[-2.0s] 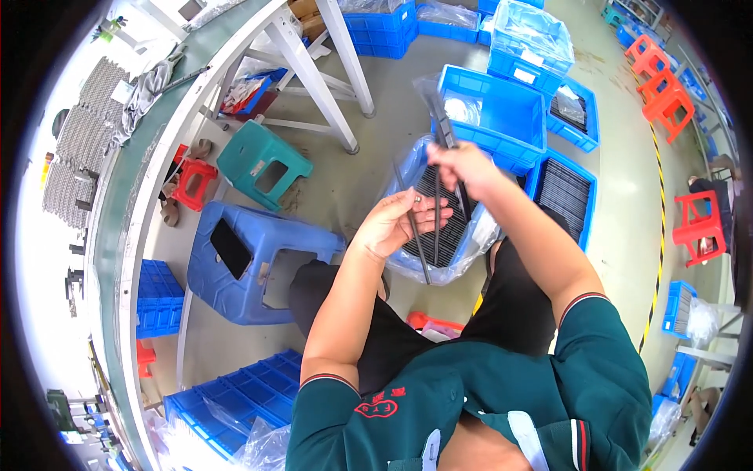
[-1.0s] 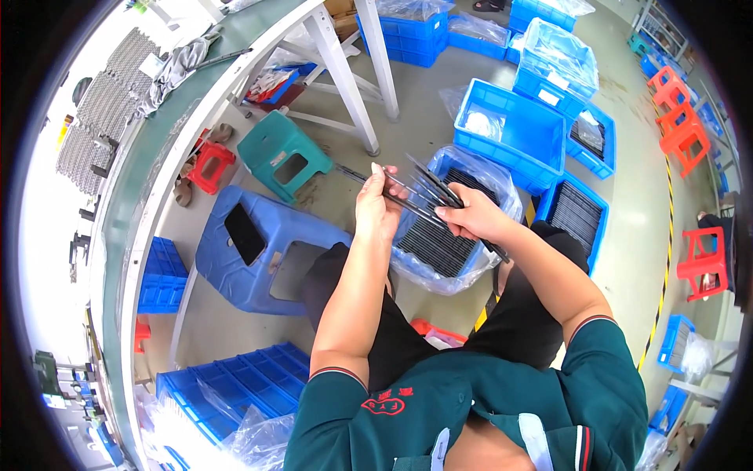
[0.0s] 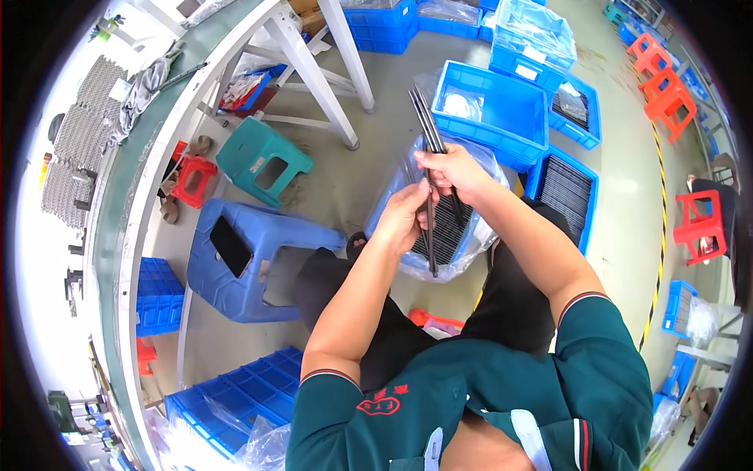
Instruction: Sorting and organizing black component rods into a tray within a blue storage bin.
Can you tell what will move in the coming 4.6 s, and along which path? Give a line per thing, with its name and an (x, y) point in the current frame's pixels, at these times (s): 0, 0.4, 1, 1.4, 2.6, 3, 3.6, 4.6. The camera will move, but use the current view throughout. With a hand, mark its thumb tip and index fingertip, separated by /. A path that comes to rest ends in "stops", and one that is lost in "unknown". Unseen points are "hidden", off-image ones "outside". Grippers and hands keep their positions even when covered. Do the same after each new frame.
bunch of thin black rods: (428, 224) (414, 222) (380, 198) (369, 194) (407, 215) (422, 224) (410, 223) (395, 201)
bunch of thin black rods: (438, 153) (468, 130) (434, 175) (437, 197) (436, 163) (470, 120) (419, 172) (436, 193)
small metal ring gauge: hidden (422, 202) hidden hidden hidden (442, 210) hidden hidden
left hand: (425, 180)/(433, 196) (417, 192)/(426, 208) (374, 169)/(387, 179) (346, 163)/(363, 167) (395, 168)/(405, 183) (437, 198)/(440, 218) (408, 179)/(419, 194) (391, 164)/(402, 178)
right hand: (418, 152)/(426, 163) (447, 115)/(456, 131) (416, 170)/(419, 180) (415, 199)/(422, 204) (414, 158)/(418, 165) (455, 101)/(464, 116) (398, 163)/(415, 168) (408, 179)/(415, 186)

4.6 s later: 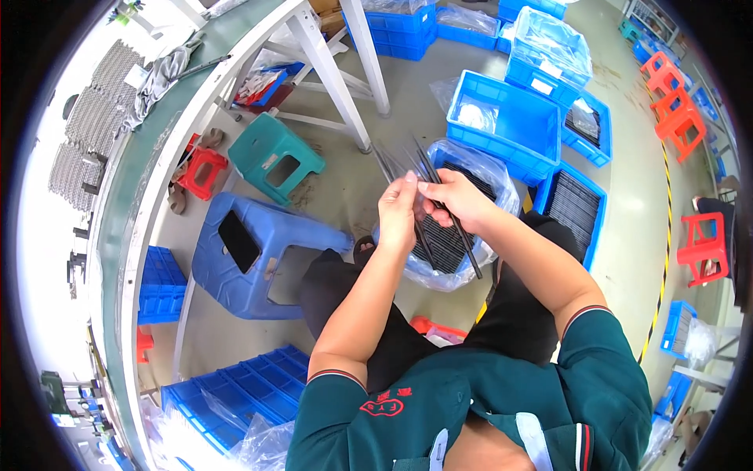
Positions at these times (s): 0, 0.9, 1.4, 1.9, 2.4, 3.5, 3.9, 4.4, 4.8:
bunch of thin black rods: (406, 210) (426, 235) (408, 223) (385, 205) (404, 211) (428, 236) (388, 212) stops
bunch of thin black rods: (447, 204) (500, 140) (441, 185) (448, 213) (448, 212) (437, 179) (436, 194) (455, 222) (452, 212)
small metal ring gauge: hidden (435, 211) hidden hidden hidden (428, 198) (402, 187) (372, 175) hidden
left hand: (404, 172)/(415, 187) (434, 198)/(440, 220) (397, 178)/(411, 193) (364, 169)/(381, 176) (400, 171)/(415, 183) (419, 186)/(430, 205) (370, 170)/(384, 181) (365, 168)/(379, 180) (362, 170)/(380, 178)
right hand: (421, 188)/(427, 196) (496, 104)/(497, 120) (417, 172)/(423, 185) (422, 206)/(417, 207) (421, 183)/(416, 190) (410, 171)/(427, 180) (415, 177)/(415, 191) (435, 202)/(435, 216) (435, 207)/(426, 204)

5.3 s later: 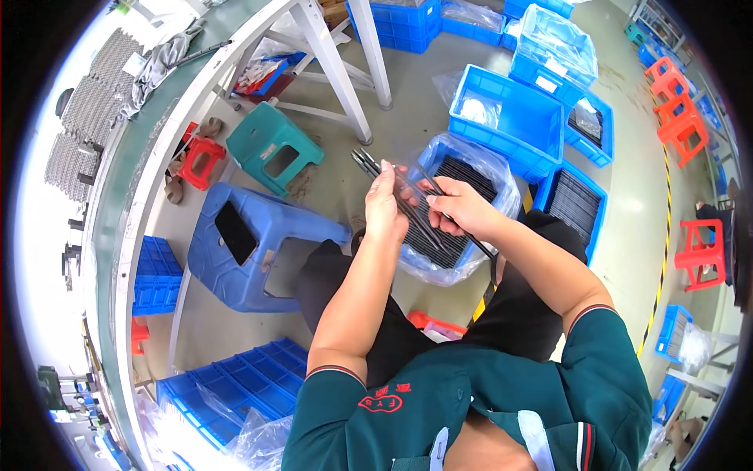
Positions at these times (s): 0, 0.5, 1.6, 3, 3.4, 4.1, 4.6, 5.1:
bunch of thin black rods: (398, 200) (417, 207) (422, 218) (422, 217) (432, 231) (446, 193) (430, 166) (447, 214)
bunch of thin black rods: (453, 210) (451, 164) (415, 153) (430, 194) (481, 151) hidden hidden hidden
small metal ring gauge: hidden hidden hidden hidden (443, 203) (394, 193) (354, 186) (348, 192)
left hand: (384, 162)/(400, 172) (414, 168)/(422, 184) (412, 172)/(425, 190) (423, 173)/(431, 190) (438, 190)/(441, 212) (420, 160)/(430, 178) (342, 174)/(364, 194) (332, 177)/(357, 206)
right hand: (431, 200)/(419, 190) (432, 156)/(430, 163) (420, 155)/(425, 172) (423, 150)/(426, 162) (482, 106)/(481, 118) (436, 130)/(432, 150) (421, 167)/(432, 170) (433, 214)/(441, 208)

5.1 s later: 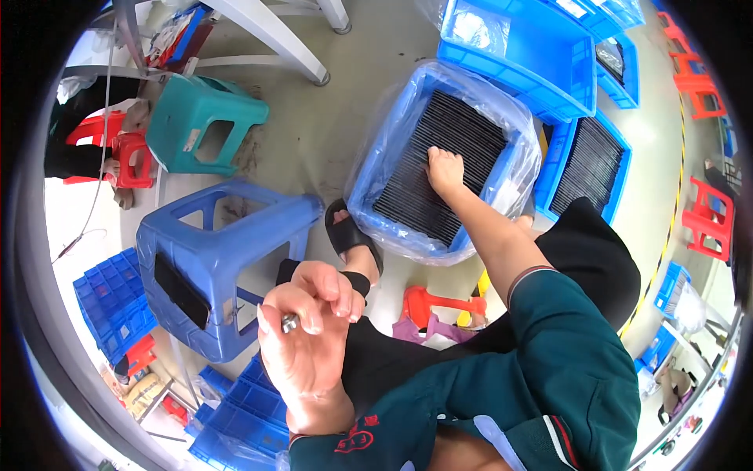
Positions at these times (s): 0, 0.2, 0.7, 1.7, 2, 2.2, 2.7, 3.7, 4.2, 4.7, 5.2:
small metal ring gauge: (289, 321) (288, 328) (284, 343) (283, 345) (280, 348) (285, 350) (279, 349) (315, 323) (328, 300) (421, 271) (442, 197)
right hand: (422, 166)/(431, 157) (423, 170)/(433, 157) (438, 180)/(442, 162) (440, 186)/(443, 182) (444, 185)/(443, 179) (413, 171)/(410, 164) (402, 164)/(401, 160) (424, 125)/(423, 120) (428, 117)/(430, 115) (597, 135)/(595, 124) (586, 195)/(591, 182)

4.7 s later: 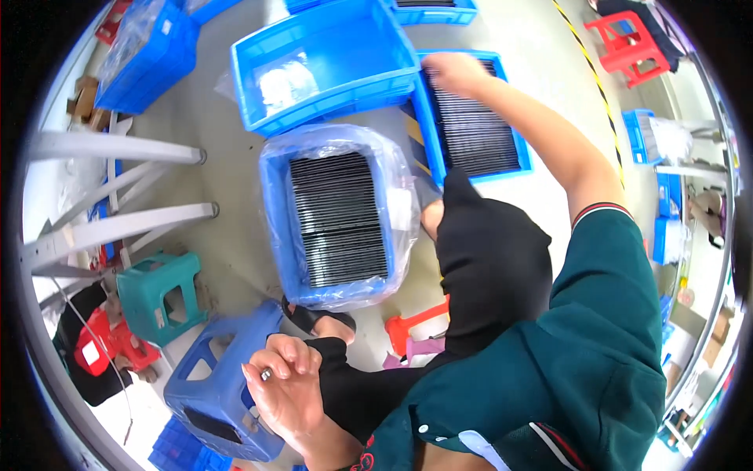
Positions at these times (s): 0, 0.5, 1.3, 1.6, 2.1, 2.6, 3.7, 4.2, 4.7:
bunch of thin black rods: hidden hidden (470, 136) (479, 159) (292, 217) (297, 349) (276, 323) (262, 273) (279, 241)
small metal ring gauge: (266, 374) (289, 291) (288, 299) (270, 321) (213, 341) (213, 355) hidden hidden (306, 348)
left hand: (240, 364)/(284, 379) (272, 284)/(298, 294) (269, 291)/(298, 302) (254, 315)/(278, 323) (202, 342)/(224, 339) (204, 360)/(220, 351) (240, 336)/(264, 331) (298, 327)/(325, 326) (289, 354)/(318, 342)
right hand: (441, 80)/(432, 70) (489, 129)/(486, 114) (491, 143)/(486, 136) (474, 164)/(483, 161) (314, 249)/(334, 224) (317, 365)/(326, 352) (278, 340)/(291, 329) (254, 309)/(276, 284) (259, 274)/(281, 250)

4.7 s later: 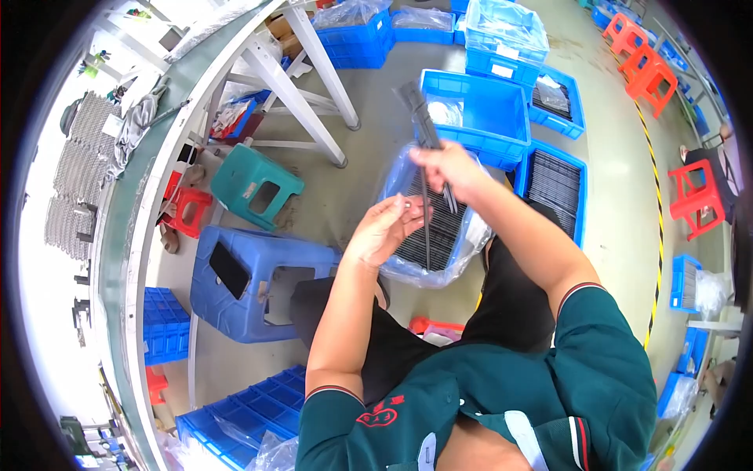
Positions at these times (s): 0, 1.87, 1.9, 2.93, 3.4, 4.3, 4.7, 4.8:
bunch of thin black rods: (433, 148) (462, 118) (469, 115) (415, 193) (419, 195) (469, 120) (401, 180) (412, 176)
bunch of thin black rods: hidden (409, 258) (407, 257) (360, 209) (373, 210) (400, 241) (408, 241) (401, 234)
small metal ring gauge: (407, 205) (425, 227) (425, 228) hidden hidden hidden hidden hidden
left hand: (399, 196)/(414, 210) (420, 215)/(424, 234) (419, 217)/(423, 236) (326, 179)/(342, 182) (369, 178)/(381, 187) (400, 205)/(412, 222) (393, 193)/(405, 212) (379, 189)/(393, 205)
right hand: (413, 153)/(425, 159) (431, 119)/(437, 134) (444, 107)/(451, 121) (405, 201)/(407, 200) (399, 196)/(406, 199) (449, 107)/(456, 122) (389, 186)/(403, 194) (394, 178)/(405, 186)

